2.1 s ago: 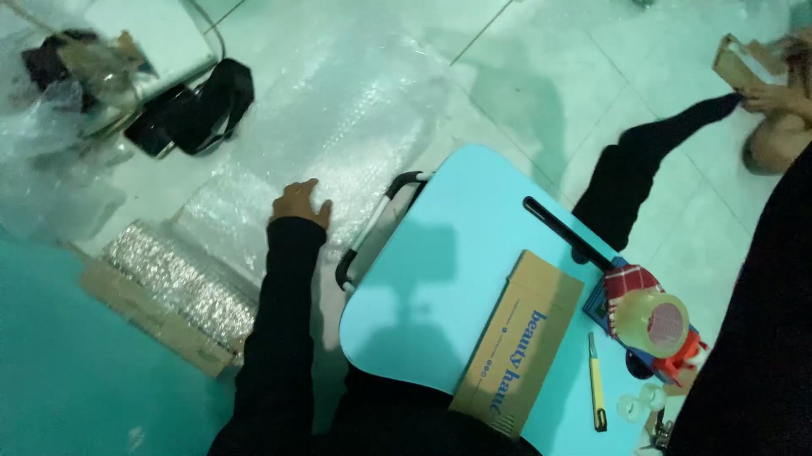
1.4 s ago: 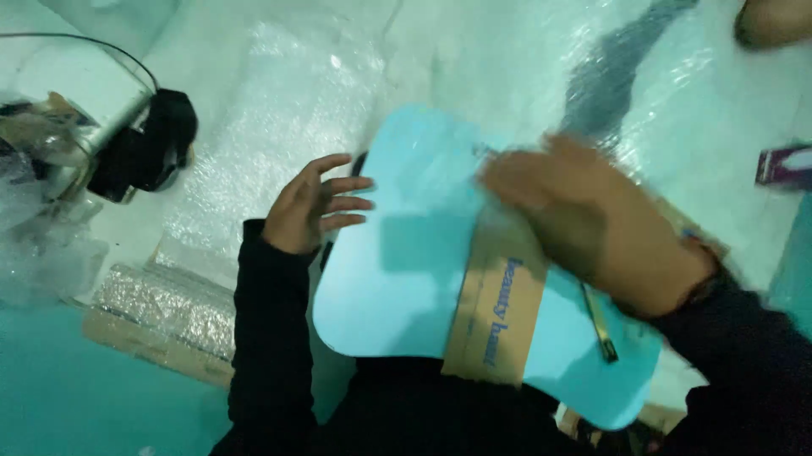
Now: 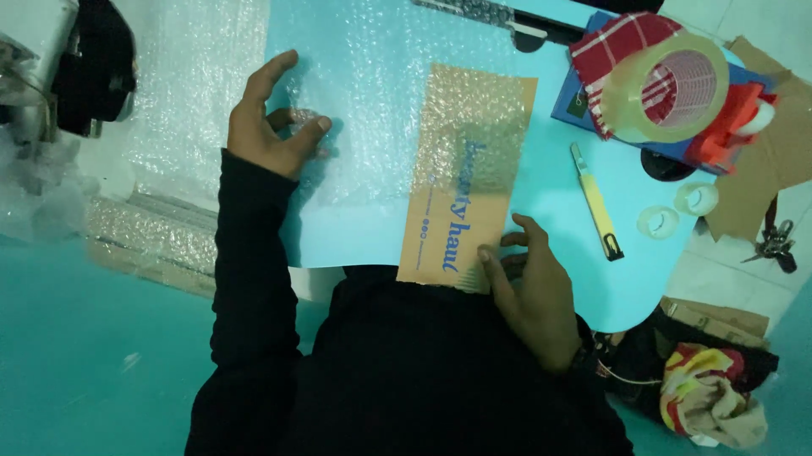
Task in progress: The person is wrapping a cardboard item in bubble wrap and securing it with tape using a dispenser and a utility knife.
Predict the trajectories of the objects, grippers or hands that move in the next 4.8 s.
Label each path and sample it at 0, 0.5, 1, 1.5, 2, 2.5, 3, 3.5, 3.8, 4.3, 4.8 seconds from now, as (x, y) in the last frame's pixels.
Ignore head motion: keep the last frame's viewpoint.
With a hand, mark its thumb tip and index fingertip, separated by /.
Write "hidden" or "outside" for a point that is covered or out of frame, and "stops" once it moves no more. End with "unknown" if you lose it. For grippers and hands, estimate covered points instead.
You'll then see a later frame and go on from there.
clear bubble wrap sheet: (400, 108) (411, 108) (427, 109) (619, 188) (742, 240) (634, 184) (619, 171) (606, 182) (599, 170) (599, 171) (652, 212)
left hand: (321, 128)/(292, 58) (316, 124)/(285, 56) (306, 138)/(246, 66) (504, 294)/(555, 251) unknown
right hand: (480, 256)/(519, 217) (462, 217)/(482, 178) (502, 204)/(504, 198) (719, 229)/(736, 245) outside outside outside outside outside outside outside

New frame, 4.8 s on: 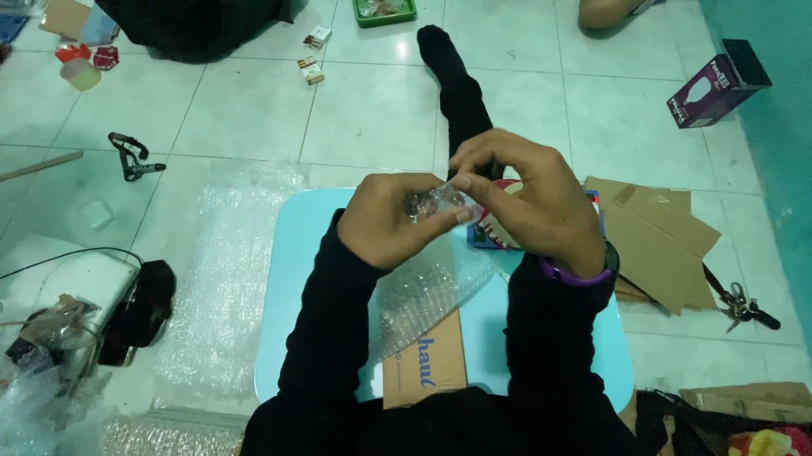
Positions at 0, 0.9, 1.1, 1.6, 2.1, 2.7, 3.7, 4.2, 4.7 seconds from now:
clear bubble wrap sheet: (434, 269) (439, 264) (434, 266) (435, 266) (444, 271) (445, 276) (444, 273) (448, 274) (455, 279)
left hand: (458, 216)/(449, 204) (438, 200)/(444, 204) (446, 203)/(443, 202) (438, 200)/(434, 193) (447, 217)/(453, 210) (443, 216)/(446, 210) (457, 234)/(452, 214) (460, 233)/(456, 222) (464, 240)/(463, 228)
right hand: (463, 177)/(457, 186) (465, 217)/(466, 192) (465, 218)/(462, 191) (461, 224)/(459, 197) (470, 207)/(473, 215) (473, 206)/(473, 214) (489, 218)/(482, 196) (484, 204)/(485, 202) (477, 225)/(477, 217)

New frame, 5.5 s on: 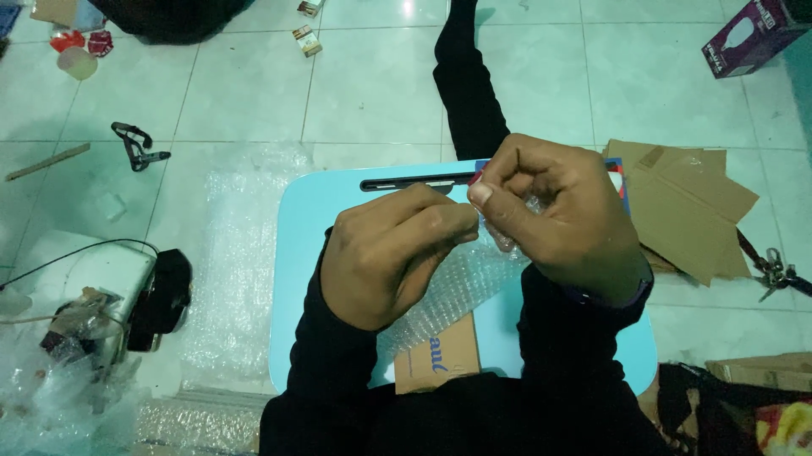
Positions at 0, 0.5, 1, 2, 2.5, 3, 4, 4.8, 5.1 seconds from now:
left hand: (460, 240)/(475, 226) (466, 225)/(462, 205) (458, 225)/(468, 207) (449, 214)/(445, 198) (451, 192)/(446, 194) (454, 194)/(460, 192) (464, 199)/(460, 186) (455, 186)/(459, 181) (465, 200)/(473, 188)
right hand: (475, 198)/(481, 200) (479, 193)/(484, 200) (478, 184)/(490, 194) (489, 201)/(476, 166) (469, 209)/(477, 193) (476, 173)/(489, 182) (485, 155)/(492, 165) (465, 213)/(471, 183) (489, 184)/(487, 186)

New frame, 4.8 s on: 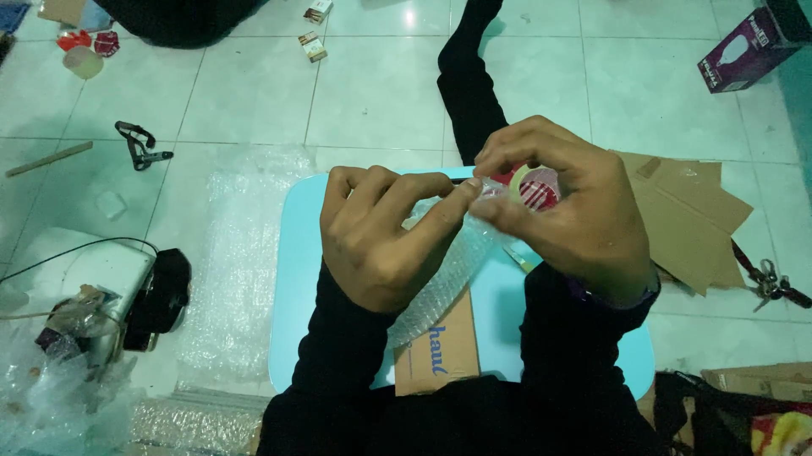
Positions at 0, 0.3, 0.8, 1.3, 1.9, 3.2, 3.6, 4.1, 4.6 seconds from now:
clear bubble wrap sheet: (457, 263) (462, 263) (463, 259) (445, 253) (441, 253) (437, 260) (426, 261) (425, 247) (424, 240)
left hand: (466, 186)/(471, 180) (475, 199)/(484, 187) (487, 212)/(486, 207) (443, 208)/(437, 169) (423, 192)/(437, 168) (457, 206)/(442, 218) (453, 219)/(449, 227) (458, 225)/(457, 234) (458, 225)/(460, 240)
right hand: (476, 212)/(482, 182) (500, 183)/(498, 185) (564, 168)/(549, 162) (622, 149)/(618, 118) (653, 170)/(605, 193) (493, 223)/(497, 206) (478, 245)/(494, 202) (477, 226)/(484, 212) (490, 229)/(490, 220)

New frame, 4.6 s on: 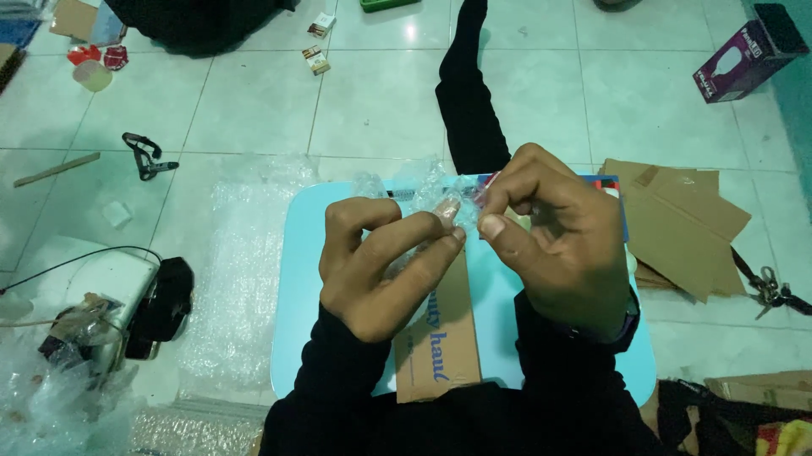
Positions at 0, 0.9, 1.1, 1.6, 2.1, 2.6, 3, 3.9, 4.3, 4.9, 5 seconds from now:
clear bubble wrap sheet: (425, 241) (423, 242) (416, 245) (420, 243) (426, 254) (414, 255) (420, 243) (434, 243) stops
small scrap of clear tape: hidden (486, 205) (485, 194) (483, 194) (461, 197) (580, 172) (574, 178) (538, 186) (559, 161) (542, 188) (539, 193)
left hand: (458, 226)/(460, 240) (467, 234)/(462, 242) (462, 228)/(457, 238) (463, 227)/(462, 230) (450, 216)/(441, 228) (413, 195)/(396, 201) (399, 198)/(376, 132) (414, 180)/(411, 160) (421, 183)/(427, 158) (432, 186)/(429, 153) (431, 187)/(428, 155)
right hand: (489, 230)/(489, 221) (522, 221)/(510, 214) (537, 227)/(511, 202) (504, 202)/(507, 204) (464, 210)/(481, 189) (616, 168)/(611, 167) (616, 153)/(602, 138) (552, 177)/(556, 151) (580, 144)/(563, 139) (578, 177)/(597, 191) (555, 173)/(593, 166)

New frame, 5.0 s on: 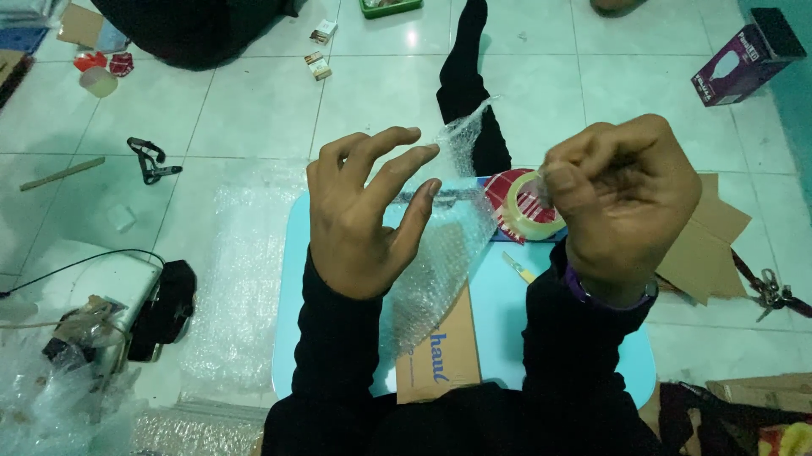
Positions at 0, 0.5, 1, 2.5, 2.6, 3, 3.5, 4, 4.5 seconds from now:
clear bubble wrap sheet: (438, 241) (444, 240) (446, 234) (446, 235) (447, 235) (431, 230) (425, 244) (433, 258) (428, 265)
small scrap of clear tape: (540, 187) (520, 153) (560, 156) hidden hidden hidden hidden hidden hidden
left hand: (434, 184)/(431, 152) (441, 196)/(440, 160) (444, 195)/(439, 162) (448, 200)/(444, 166) (447, 199)/(443, 162) (394, 217)/(395, 132) (361, 233)/(396, 139) (415, 202)/(383, 136) (425, 199)/(423, 208)
right hand: (556, 168)/(593, 161) (527, 180)/(544, 163) (532, 190)/(580, 156) (559, 168)/(564, 141) (550, 180)/(550, 155) (523, 165)/(515, 142) (442, 169)/(425, 144) (420, 204)/(426, 193) (427, 222)/(437, 208)

